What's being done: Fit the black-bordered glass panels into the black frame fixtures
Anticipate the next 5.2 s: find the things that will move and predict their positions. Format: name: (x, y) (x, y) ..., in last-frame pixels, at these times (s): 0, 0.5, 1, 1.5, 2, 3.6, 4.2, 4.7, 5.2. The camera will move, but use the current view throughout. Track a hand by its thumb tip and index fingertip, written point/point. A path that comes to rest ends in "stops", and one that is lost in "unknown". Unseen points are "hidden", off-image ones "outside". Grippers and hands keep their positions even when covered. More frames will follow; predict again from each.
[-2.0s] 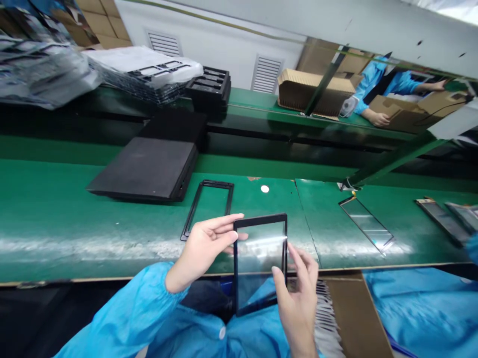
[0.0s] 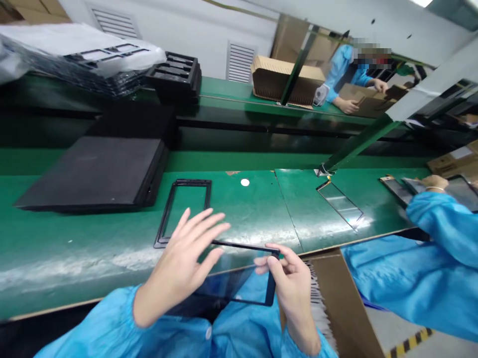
black-bordered glass panel in frame: (233, 272) (225, 289) (225, 293) (232, 276) (232, 273) (79, 174) stops
black-bordered glass panel: (340, 204) (340, 204) (340, 204) (340, 204) (340, 204) (306, 227) (279, 243) (243, 264) (239, 270)
thin black frame: (184, 211) (184, 211) (184, 211) (184, 211) (184, 211) (184, 211) (200, 224) (222, 254) (219, 251)
left hand: (221, 247)/(229, 227) (234, 259)/(248, 248) (220, 250)/(227, 240) (216, 249)/(220, 232) (217, 246)/(229, 229) (152, 185)/(154, 180) (191, 191)/(192, 180) (197, 232)/(201, 211) (194, 240)/(201, 219)
right hand: (267, 252)/(264, 246) (254, 261)/(243, 245) (268, 246)/(255, 253) (287, 241)/(273, 234) (275, 252)/(270, 247) (296, 243)/(296, 233) unknown

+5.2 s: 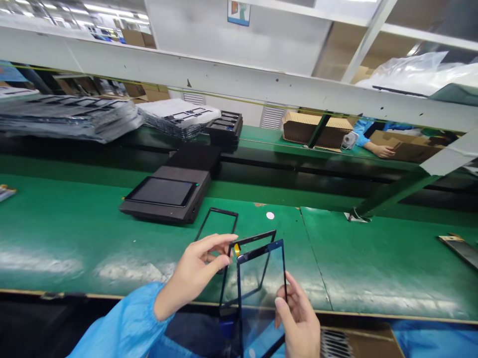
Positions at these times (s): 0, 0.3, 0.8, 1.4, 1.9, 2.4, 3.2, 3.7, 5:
black-bordered glass panel: (263, 300) (263, 301) (258, 293) (257, 290) (255, 285) (260, 308) (255, 301) (258, 284) (252, 298)
thin black frame: (247, 273) (249, 273) (255, 288) (257, 294) (257, 291) (254, 320) (247, 314) (248, 297) (245, 312)
left hand: (230, 256)/(237, 239) (230, 260)/(239, 243) (239, 260)/(242, 241) (239, 258)/(240, 238) (237, 256)/(239, 238) (241, 280)/(244, 261) (243, 277)/(248, 261) (231, 264)/(225, 251) (252, 276)/(261, 274)
right hand: (279, 293)/(285, 275) (278, 294)/(285, 275) (275, 293)/(285, 273) (273, 294)/(284, 273) (274, 297)/(284, 276) (290, 276)/(285, 267) (284, 287)/(270, 292) (299, 282)/(289, 292) (284, 284)/(270, 273)

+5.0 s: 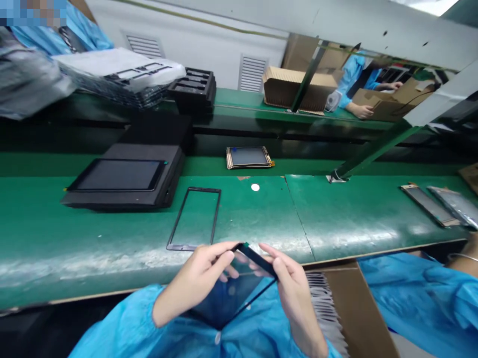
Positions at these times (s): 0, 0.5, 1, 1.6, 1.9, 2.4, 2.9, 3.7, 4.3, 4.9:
black-bordered glass panel: (233, 284) (232, 295) (238, 285) (241, 279) (251, 260) (255, 254) (257, 254) (251, 266) (267, 258) (264, 264)
thin black frame: (233, 284) (232, 295) (238, 285) (241, 279) (251, 260) (255, 254) (257, 254) (251, 266) (267, 258) (264, 264)
left hand: (237, 252)/(247, 247) (231, 250)/(236, 244) (232, 259)/(237, 241) (220, 247)/(225, 229) (232, 245)/(238, 243) (238, 264)/(243, 251) (239, 287)/(247, 247) (236, 249)/(240, 223) (217, 241)/(228, 236) (228, 249)/(238, 235)
right hand: (270, 253)/(257, 244) (277, 247)/(262, 253) (276, 250)/(273, 240) (281, 256)/(278, 251) (299, 248)/(286, 230) (266, 251)/(278, 232) (269, 249)/(281, 231) (256, 260)/(269, 239) (262, 269)/(265, 256) (251, 278)/(254, 266)

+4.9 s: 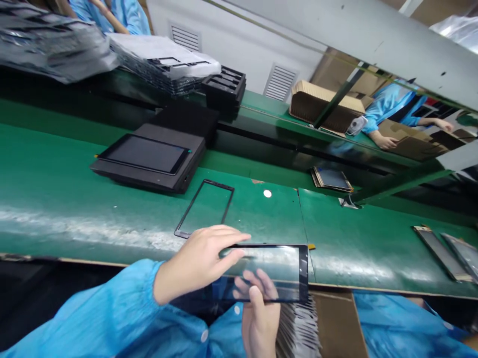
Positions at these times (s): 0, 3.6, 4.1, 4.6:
black-bordered glass panel: (261, 273) (167, 132) stops
thin black frame: (261, 273) (167, 132) stops

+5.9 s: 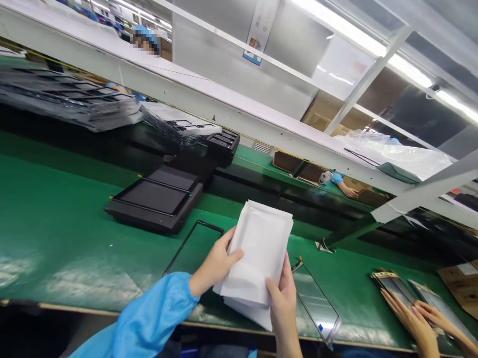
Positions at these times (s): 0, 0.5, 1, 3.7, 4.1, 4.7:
stack of white foam sleeves: (256, 253) (213, 246) (215, 250) (12, 218) stops
stack of black frames: hidden hidden hidden (169, 260) (196, 241) (200, 249)
left hand: (245, 251)/(243, 227) (197, 243)/(192, 215) (190, 254)/(186, 236) (168, 262)/(186, 228) (186, 247)/(189, 237) (180, 297)/(195, 277)
right hand: (268, 274)/(282, 252) (233, 255)/(243, 229) (248, 245)/(242, 233) (192, 254)/(190, 256) (181, 237)/(180, 230) (237, 223)/(233, 209)

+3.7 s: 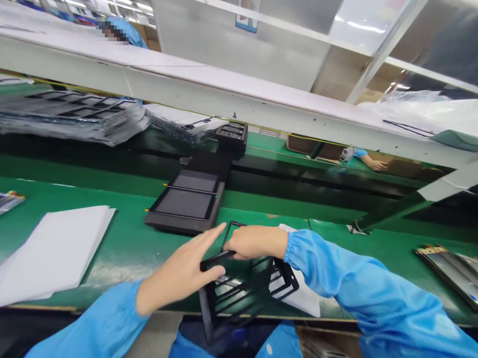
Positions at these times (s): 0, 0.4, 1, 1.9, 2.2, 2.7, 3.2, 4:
stack of white foam sleeves: (297, 286) (297, 286) (297, 286) (316, 263) (365, 266) (384, 270) (410, 263) (453, 275)
stack of black frames: (245, 293) (243, 249) (244, 253) (281, 245) stops
left hand: (217, 268)/(226, 233) (227, 249)/(225, 237) (229, 291)/(237, 271) (292, 239)/(276, 221) (311, 247)/(293, 218) (312, 241)/(302, 241) (325, 221)/(314, 221) (331, 232)/(316, 212)
right hand: (234, 255)/(234, 257) (217, 237)/(215, 230) (270, 218)/(263, 205) (311, 257)/(316, 241) (338, 273)/(337, 246) (357, 254)/(347, 256) (362, 284)/(348, 244) (364, 249)/(356, 242)

